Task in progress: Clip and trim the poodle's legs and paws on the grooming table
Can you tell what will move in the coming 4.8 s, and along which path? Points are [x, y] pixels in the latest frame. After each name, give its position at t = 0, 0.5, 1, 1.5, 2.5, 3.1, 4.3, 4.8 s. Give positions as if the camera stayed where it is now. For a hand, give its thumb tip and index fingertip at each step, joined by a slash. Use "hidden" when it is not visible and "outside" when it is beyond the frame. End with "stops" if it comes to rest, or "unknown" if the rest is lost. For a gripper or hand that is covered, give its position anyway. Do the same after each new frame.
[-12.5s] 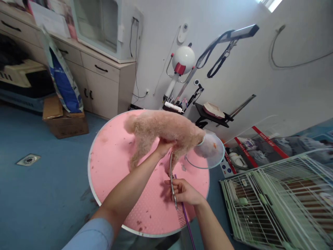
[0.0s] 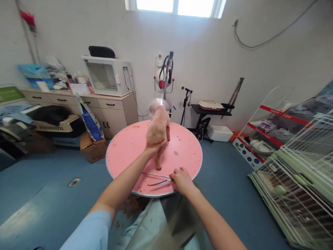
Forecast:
apricot poodle wearing a cone: hidden [157, 128] [151, 121] [152, 124] [157, 122] [155, 120] [158, 118] [158, 118]
curved steel grooming scissors: [162, 183] [178, 189] [170, 169] [166, 183] [155, 175] [167, 172] [148, 183] [156, 171]
purple metal grooming comb: [159, 176] [169, 170] stops
right hand: [173, 180]/[172, 181] [172, 189]/[171, 199] [171, 179]/[166, 172] [160, 204]/[159, 193] [143, 180]/[150, 177] [160, 180]/[162, 174] [146, 192]/[144, 184] [160, 177]/[154, 172]

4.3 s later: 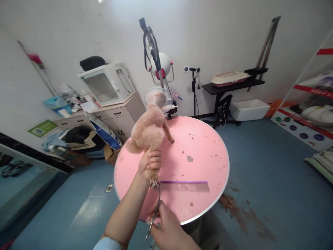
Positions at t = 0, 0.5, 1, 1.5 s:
curved steel grooming scissors: [156, 211] [166, 190] [172, 178] [172, 173]
right hand: [155, 225]/[152, 213] [171, 199]/[163, 193] [180, 178]/[175, 180] [181, 174]/[176, 176]

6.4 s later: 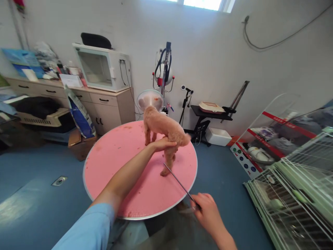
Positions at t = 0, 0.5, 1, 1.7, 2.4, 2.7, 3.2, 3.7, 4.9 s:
apricot poodle wearing a cone: [164, 126] [168, 128] [164, 125] [164, 124] [168, 126] [169, 126] [171, 125] [169, 125] [165, 124]
curved steel grooming scissors: hidden [180, 211] [184, 205] [185, 196] [183, 194] [179, 191] [174, 188] [170, 193] [159, 185]
purple metal grooming comb: [181, 185] [171, 188] [163, 187] stops
left hand: [179, 145]/[179, 145] [182, 151]/[181, 151] [179, 148]/[178, 151] [180, 149]/[178, 150] [183, 151]/[180, 153] [184, 151]/[184, 153] [185, 151]/[188, 150] [184, 150]/[186, 150] [179, 145]/[177, 149]
right hand: [194, 200]/[191, 204] [186, 203]/[184, 209] [194, 224]/[184, 217] [192, 211]/[183, 204] [189, 208]/[181, 201] [182, 204]/[177, 196] [175, 197]/[172, 192] [167, 204]/[168, 198] [151, 191]/[156, 187]

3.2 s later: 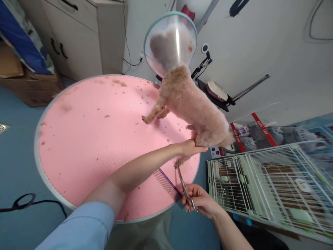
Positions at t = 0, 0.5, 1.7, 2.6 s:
curved steel grooming scissors: [185, 190] [181, 196] [169, 186] [168, 179]
left hand: [207, 150]/[205, 146] [207, 149]/[204, 146] [205, 143]/[199, 146] [198, 142]/[195, 143]
right hand: [188, 204]/[181, 192] [180, 213]/[176, 199] [162, 195]/[164, 185] [163, 190]/[165, 177]

